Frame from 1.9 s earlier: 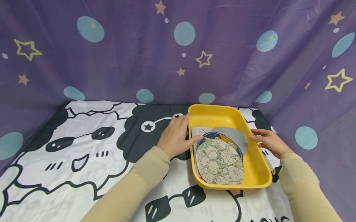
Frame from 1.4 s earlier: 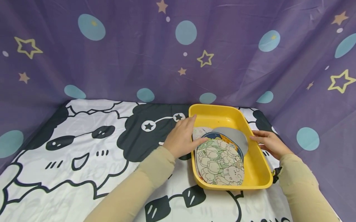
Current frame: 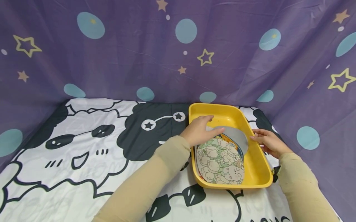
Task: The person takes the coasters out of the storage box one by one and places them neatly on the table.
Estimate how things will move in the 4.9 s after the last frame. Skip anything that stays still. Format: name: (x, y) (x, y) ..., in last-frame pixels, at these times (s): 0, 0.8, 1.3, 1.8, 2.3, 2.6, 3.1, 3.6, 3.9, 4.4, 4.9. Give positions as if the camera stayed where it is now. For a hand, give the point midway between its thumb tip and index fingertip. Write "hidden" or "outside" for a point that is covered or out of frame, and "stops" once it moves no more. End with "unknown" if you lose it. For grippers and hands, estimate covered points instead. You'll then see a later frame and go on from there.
round beige coaster with green tulips and a bunny: (220, 162) (220, 162) (220, 162) (220, 162) (220, 161) (221, 160) (220, 160) (222, 161) (227, 159) (225, 137) (200, 124)
left hand: (214, 122) (221, 118) (222, 130) (214, 136) (212, 142) (212, 141) (213, 141) (219, 143) (224, 140) (212, 120) (180, 112)

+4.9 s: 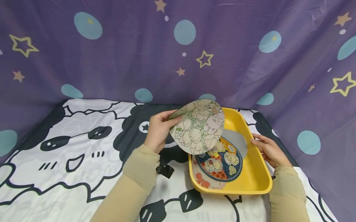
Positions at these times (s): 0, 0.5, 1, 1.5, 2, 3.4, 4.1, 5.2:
round beige coaster with green tulips and a bunny: (197, 127) (177, 122) (167, 123) (163, 122) (162, 124) (162, 129) (162, 131) (161, 135)
left hand: (177, 114) (155, 113) (144, 116) (142, 117) (141, 119) (144, 125) (143, 126) (140, 129)

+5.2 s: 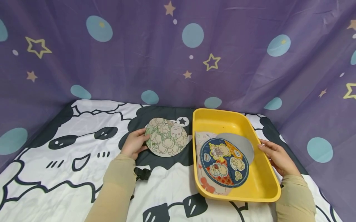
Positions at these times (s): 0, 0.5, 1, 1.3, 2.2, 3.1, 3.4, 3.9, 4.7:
left hand: (145, 131) (144, 132) (143, 132) (141, 131) (139, 129) (139, 129) (139, 129) (145, 125) (170, 118)

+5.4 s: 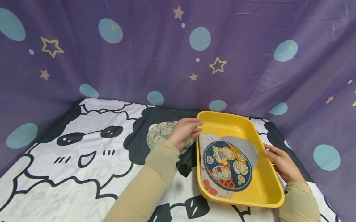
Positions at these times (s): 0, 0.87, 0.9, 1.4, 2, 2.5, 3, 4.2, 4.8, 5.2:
round blue coaster with cartoon bears: (228, 166) (228, 166) (228, 166) (228, 166) (228, 166) (228, 166) (229, 167) (235, 169) (237, 166) (242, 164)
left hand: (198, 121) (211, 127) (212, 127) (213, 131) (217, 134) (217, 136) (217, 138) (220, 153) (224, 149) (227, 147)

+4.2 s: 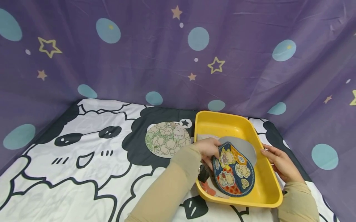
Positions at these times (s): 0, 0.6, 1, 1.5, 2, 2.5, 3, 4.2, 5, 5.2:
round blue coaster with cartoon bears: (234, 169) (236, 166) (241, 165) (242, 156) (232, 148) (220, 141) (212, 138) (199, 135) (190, 130) (186, 129)
left hand: (218, 153) (223, 149) (225, 147) (225, 140) (213, 133) (199, 128) (190, 127) (178, 127) (167, 125) (164, 124)

